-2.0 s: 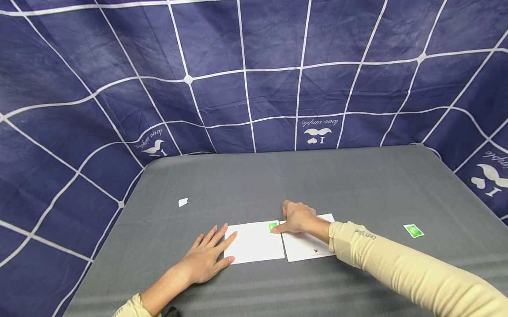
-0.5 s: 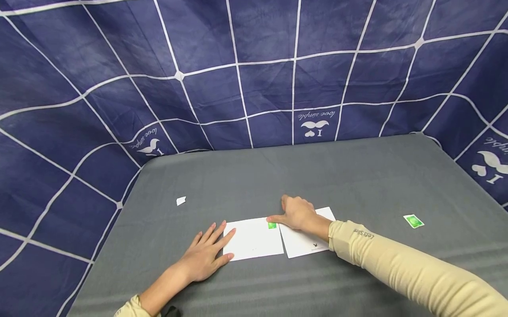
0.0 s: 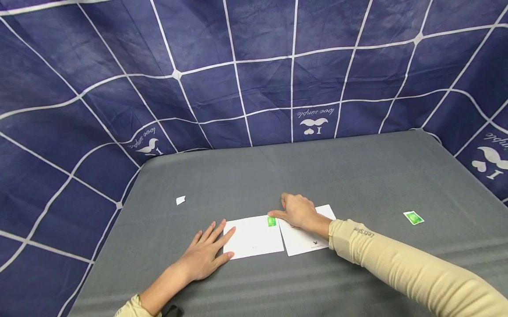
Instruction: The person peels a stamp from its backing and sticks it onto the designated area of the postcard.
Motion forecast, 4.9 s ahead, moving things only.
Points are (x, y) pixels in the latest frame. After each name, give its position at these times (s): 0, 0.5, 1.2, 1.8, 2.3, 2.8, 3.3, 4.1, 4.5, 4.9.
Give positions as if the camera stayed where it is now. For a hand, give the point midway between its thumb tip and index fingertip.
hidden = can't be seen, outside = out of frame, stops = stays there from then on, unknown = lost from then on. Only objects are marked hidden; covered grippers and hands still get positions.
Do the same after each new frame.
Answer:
green postage stamp: (414, 217) (414, 217) (414, 217) hidden hidden (400, 209) (326, 206) (294, 202) (285, 195) (278, 193)
right hand: (275, 215) (275, 217) (275, 216) (349, 191) unknown

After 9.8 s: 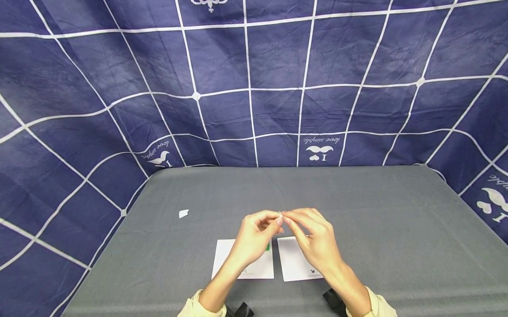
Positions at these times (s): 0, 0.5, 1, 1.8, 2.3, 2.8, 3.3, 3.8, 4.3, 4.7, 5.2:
right hand: (282, 220) (283, 219) (284, 219) (285, 217) (286, 217) (286, 217) (288, 217) (288, 216) (289, 216) stops

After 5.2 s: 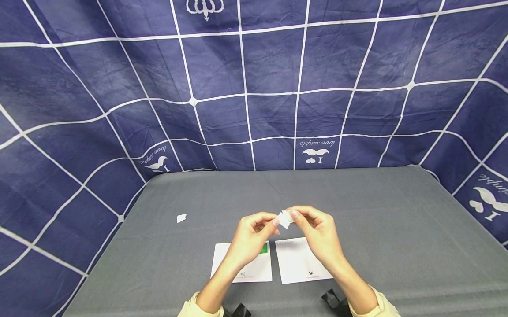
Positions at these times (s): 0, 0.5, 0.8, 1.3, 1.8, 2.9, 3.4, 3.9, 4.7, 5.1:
white stamp backing paper: (284, 220) (285, 221) (285, 221) (285, 222) (286, 224) (263, 208) (240, 200) (219, 199) (196, 209) (191, 215)
left hand: (278, 224) (279, 225) (279, 225) (279, 226) (281, 227) (257, 213) (233, 205) (212, 203) (186, 213) (182, 219)

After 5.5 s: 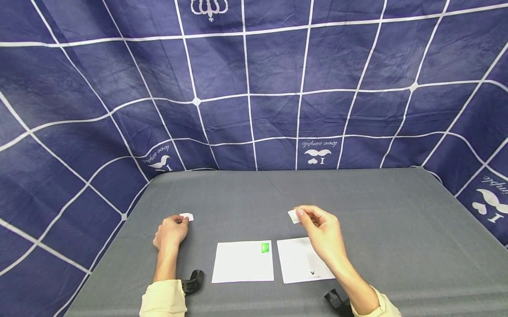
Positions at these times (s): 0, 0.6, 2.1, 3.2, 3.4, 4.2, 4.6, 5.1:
green postage stamp: (294, 216) (294, 213) (286, 213) (290, 223) (290, 224) (285, 227) stops
left hand: (178, 221) (214, 200) (283, 223) (280, 227) stops
right hand: (295, 214) (296, 212) (285, 219) (282, 225) stops

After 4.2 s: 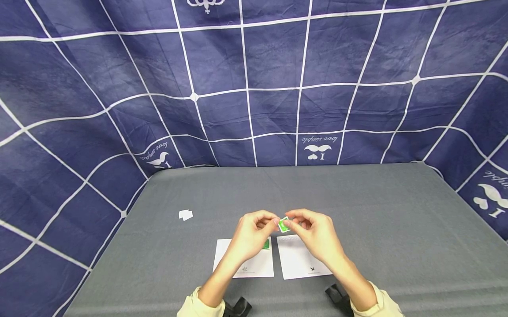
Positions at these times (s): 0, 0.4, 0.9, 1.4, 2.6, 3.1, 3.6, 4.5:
green postage stamp: (284, 225) (284, 225) (284, 225) (283, 225) (289, 220) (298, 213) (305, 210) (328, 238)
left hand: (277, 225) (277, 224) (277, 224) (276, 222) (282, 234) (297, 263) (296, 264) unknown
right hand: (284, 223) (285, 224) (284, 225) (282, 227) (289, 222) (299, 214) (309, 213) (328, 241)

